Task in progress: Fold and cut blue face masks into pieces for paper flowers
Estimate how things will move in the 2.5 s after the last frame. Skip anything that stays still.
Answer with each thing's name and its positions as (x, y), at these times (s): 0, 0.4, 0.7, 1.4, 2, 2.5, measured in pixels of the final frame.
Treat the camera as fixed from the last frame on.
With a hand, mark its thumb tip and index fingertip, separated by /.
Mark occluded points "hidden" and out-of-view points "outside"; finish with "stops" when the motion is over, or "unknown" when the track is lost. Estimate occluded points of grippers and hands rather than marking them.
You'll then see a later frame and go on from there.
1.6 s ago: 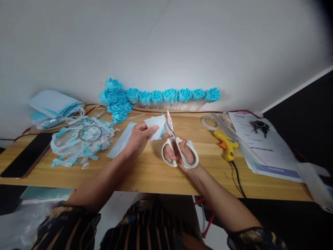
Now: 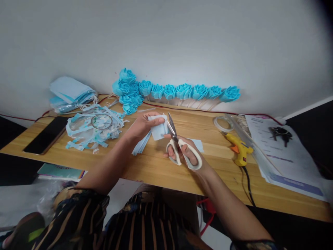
white-handled scissors: (177, 142) (177, 142) (179, 141) (200, 137) (215, 150) (215, 150)
folded light blue mask piece: (159, 126) (159, 129) (162, 137) (164, 130) (167, 130) (171, 124)
left hand: (166, 119)/(163, 122) (168, 125)/(163, 124) (172, 132)/(167, 131) (171, 126)/(165, 126) (173, 124)/(170, 121) (172, 120)/(173, 121)
right hand: (184, 146)/(163, 136) (182, 147)/(163, 137) (185, 143)/(165, 138) (191, 130)/(179, 123) (188, 126)/(187, 122) (173, 122)/(174, 124)

